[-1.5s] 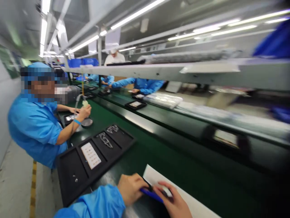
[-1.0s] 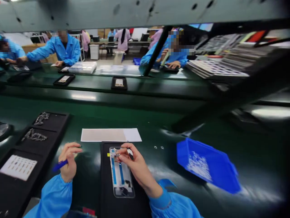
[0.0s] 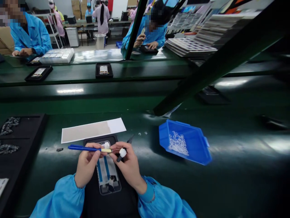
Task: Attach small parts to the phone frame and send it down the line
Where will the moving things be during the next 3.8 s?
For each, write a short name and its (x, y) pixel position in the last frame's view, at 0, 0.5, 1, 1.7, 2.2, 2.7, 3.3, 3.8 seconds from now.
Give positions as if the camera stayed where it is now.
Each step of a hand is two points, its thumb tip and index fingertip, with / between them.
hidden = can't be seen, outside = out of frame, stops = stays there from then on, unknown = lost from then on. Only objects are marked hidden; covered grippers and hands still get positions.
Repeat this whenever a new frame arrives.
blue pen-shaped tool: (88, 148) (90, 164) (90, 150) (82, 143) (87, 144) (94, 150) (98, 150) (108, 159)
black tweezers with white wrap: (123, 151) (125, 149) (128, 148) (149, 144) (117, 149) (119, 150) stops
small black part: (111, 151) (112, 149) (116, 154) (106, 141) (108, 146) (111, 149) (113, 150) hidden
left hand: (99, 149)/(99, 148) (101, 157)/(102, 158) (99, 151)/(97, 150) (92, 142)/(91, 141) (96, 145)/(91, 141) (100, 151)/(98, 144) (105, 150)/(104, 144) (107, 155)/(111, 152)
right hand: (111, 153)/(116, 145) (114, 150)/(118, 144) (119, 149)/(124, 143) (145, 142)/(143, 137) (118, 152)/(109, 146) (120, 155)/(111, 148) stops

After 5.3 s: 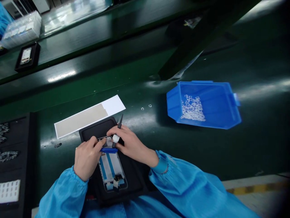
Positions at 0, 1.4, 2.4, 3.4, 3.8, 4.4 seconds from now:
blue pen-shaped tool: (107, 150) (104, 131) (107, 123) (88, 121) (99, 130) (100, 131)
black tweezers with white wrap: (117, 134) (134, 117) (117, 102) (135, 121) (124, 133) (122, 132)
left hand: (95, 145)/(104, 139) (101, 125)/(101, 119) (108, 120)/(107, 114) (90, 119)/(93, 116) (102, 133)/(102, 137) (101, 135)/(100, 139)
right hand: (117, 140)/(108, 137) (126, 114)/(118, 112) (109, 100)/(113, 103) (122, 117)/(128, 122) (112, 133)/(116, 137) (111, 132)/(115, 136)

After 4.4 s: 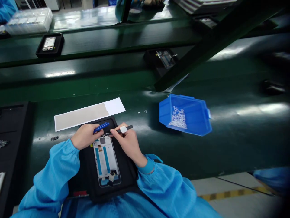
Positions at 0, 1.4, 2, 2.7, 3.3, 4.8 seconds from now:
black tweezers with white wrap: (121, 130) (121, 130) (122, 130) (124, 133) (121, 136) (153, 125)
right hand: (112, 129)/(114, 134) (111, 129)/(114, 133) (112, 129)/(114, 134) (114, 132)/(116, 136) (111, 134)/(114, 137) (145, 118)/(137, 116)

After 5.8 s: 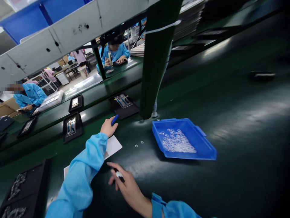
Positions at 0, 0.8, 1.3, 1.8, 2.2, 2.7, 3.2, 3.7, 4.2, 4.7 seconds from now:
blue pen-shaped tool: (114, 121) (107, 117) (109, 113) (105, 116) (103, 118) (78, 161) outside outside (58, 206) (63, 217)
black tweezers with white wrap: (119, 175) (123, 171) (122, 170) (118, 106) (126, 107) (125, 147) outside outside (148, 209) (84, 194)
black tray with phone frame: (123, 104) (123, 104) (119, 108) (112, 108) (112, 111) (91, 154) outside outside outside outside
small black part: (65, 195) (65, 195) (65, 195) (65, 195) (65, 195) (65, 195) (65, 195) (65, 195) (65, 196) (73, 201)
left hand: (117, 124)/(115, 117) (112, 120)/(110, 119) (113, 117)/(110, 117) unknown
right hand: (111, 169)/(105, 165) (115, 163)/(112, 161) (116, 162)/(111, 160) (115, 106)/(116, 104) (122, 106)/(125, 106) (115, 148)/(120, 142) outside/(140, 216) outside (134, 210)/(138, 203) (76, 206)/(78, 193)

